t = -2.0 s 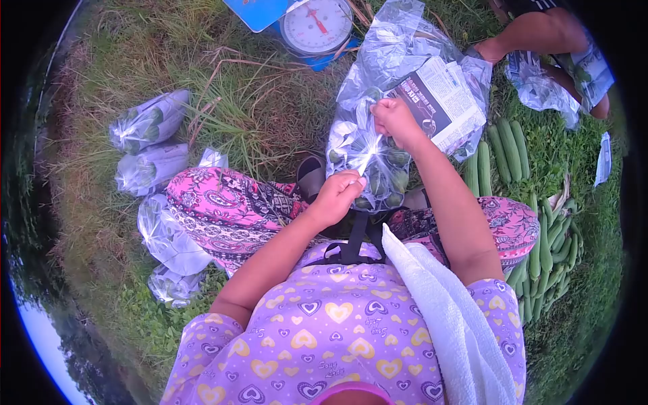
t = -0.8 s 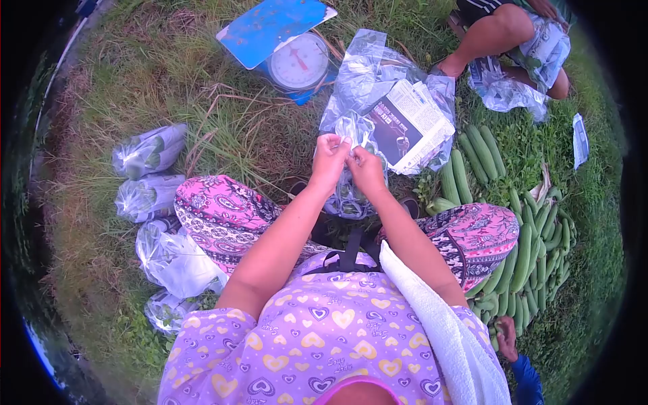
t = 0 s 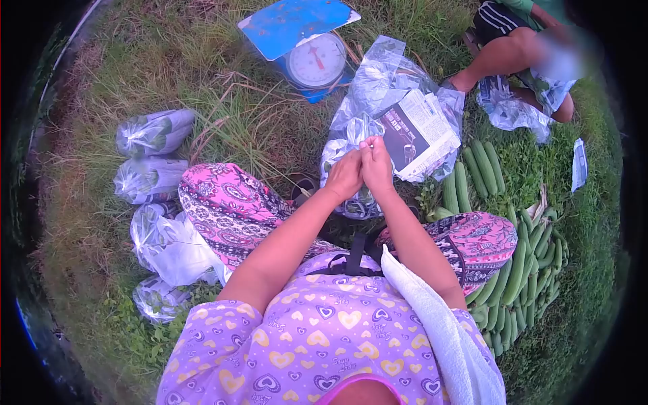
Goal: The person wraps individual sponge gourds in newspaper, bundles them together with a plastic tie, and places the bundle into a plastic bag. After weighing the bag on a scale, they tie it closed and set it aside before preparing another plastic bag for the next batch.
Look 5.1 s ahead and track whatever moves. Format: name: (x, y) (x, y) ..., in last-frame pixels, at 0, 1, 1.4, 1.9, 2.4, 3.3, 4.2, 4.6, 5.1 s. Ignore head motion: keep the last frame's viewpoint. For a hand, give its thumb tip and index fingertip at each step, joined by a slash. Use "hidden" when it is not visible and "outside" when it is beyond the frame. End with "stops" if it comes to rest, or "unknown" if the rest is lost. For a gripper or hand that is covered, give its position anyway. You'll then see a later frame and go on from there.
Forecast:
clear plastic bag filled with wrapped gourds: (352, 177) (357, 174) (359, 176) (363, 175) (367, 171) (363, 171) (351, 176) (351, 179) (348, 185)
left hand: (366, 163)/(365, 155) (363, 147)/(365, 158) (367, 170)/(367, 166) (355, 166)/(352, 161) (358, 156)/(358, 151) (360, 166)/(351, 170) (368, 163)/(364, 156) (366, 177)/(362, 169) (368, 169)/(357, 173)
right hand: (365, 143)/(367, 145) (372, 158)/(377, 158) (378, 159)/(378, 157) (362, 163)/(360, 159) (364, 150)/(361, 146) (365, 153)/(359, 151) (392, 152)/(389, 145) (391, 197)/(388, 187) (369, 184)/(366, 178)

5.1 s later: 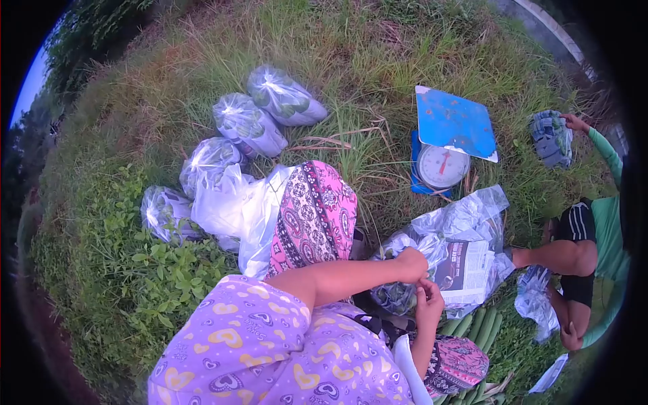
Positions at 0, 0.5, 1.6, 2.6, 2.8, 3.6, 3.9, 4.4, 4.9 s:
clear plastic bag filled with wrapped gourds: (399, 275) (402, 252) (176, 146) (171, 162) stops
empty clear plastic bag: hidden hidden hidden (281, 216) (284, 214) (279, 219) (278, 200) (262, 180) (249, 136)
left hand: (424, 277)/(414, 274) (432, 224)/(417, 229) (149, 130)/(160, 130) (293, 195)/(278, 192) (288, 247)/(276, 227) (274, 217)/(261, 215) (261, 187)/(253, 192) (245, 157)/(236, 161) (201, 107)/(195, 106)
right hand: (421, 289)/(422, 283) (444, 284)/(445, 278) (486, 269)/(490, 256) (451, 338)/(459, 325) (450, 344)/(457, 335) (453, 361)/(461, 351) (478, 362)/(486, 349) (493, 352)/(501, 337) (489, 344)/(496, 329)

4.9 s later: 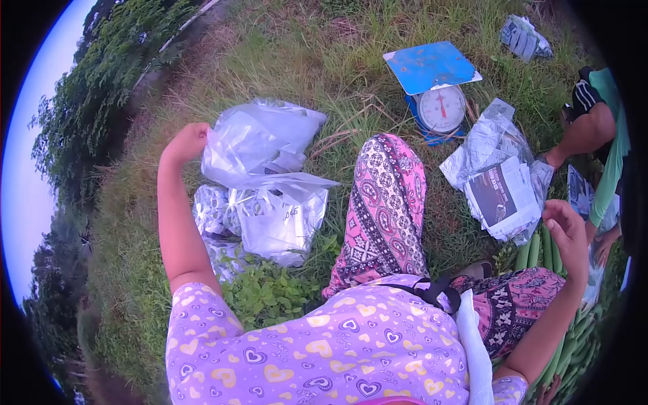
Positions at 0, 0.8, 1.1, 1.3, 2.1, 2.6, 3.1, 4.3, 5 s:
empty clear plastic bag: (261, 147) (374, 31) (523, 80) (550, 104) (487, 112) (495, 160) (504, 148) (475, 194) (493, 192)
right hand: (548, 223)/(548, 205) (545, 185)/(545, 153) (539, 180)/(536, 136) (567, 156)/(557, 131) (543, 157)/(537, 155) (543, 168)/(533, 168) (531, 150)/(542, 135) (513, 190)/(518, 165) (519, 173)/(518, 182)

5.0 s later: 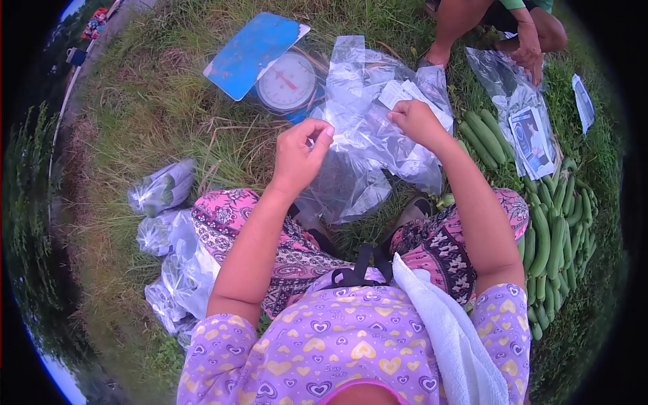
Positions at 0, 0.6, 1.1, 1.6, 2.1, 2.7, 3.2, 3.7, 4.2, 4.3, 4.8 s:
empty clear plastic bag: (362, 162) (349, 173) (345, 147) (337, 175) (382, 167) (376, 166) (380, 174) (394, 176) (360, 178) (328, 177) (347, 174)
left hand: (330, 132)/(328, 130) (343, 137)/(350, 144) (268, 111)/(279, 118) (276, 124)/(275, 120) (280, 187)/(295, 205) (297, 201)/(294, 190) (241, 174)/(268, 182) (260, 191)/(266, 177) (229, 171)/(235, 157) (198, 158)/(208, 142) (206, 170)/(223, 155)
right hand: (389, 114)/(395, 122) (345, 152)/(361, 150) (401, 113)/(408, 96) (351, 203)/(359, 208) (484, 96)/(474, 89) (476, 129)/(463, 118) (477, 127)/(468, 123) (485, 152)/(480, 148) (463, 178)/(451, 168) (435, 197)/(431, 179) (451, 163)/(448, 151)

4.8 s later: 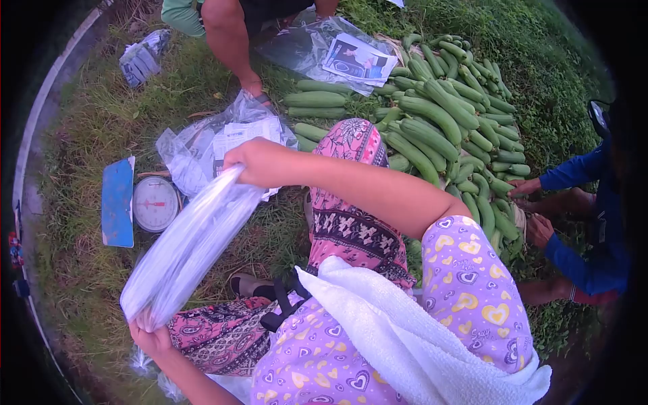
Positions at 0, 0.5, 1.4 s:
empty clear plastic bag: (190, 248) (197, 239) (92, 248)
left hand: (132, 312)/(135, 295) (150, 312)/(146, 288) (93, 299)/(76, 296)
right hand: (235, 173)/(229, 166) (243, 147)/(232, 142) (100, 180)/(87, 162)

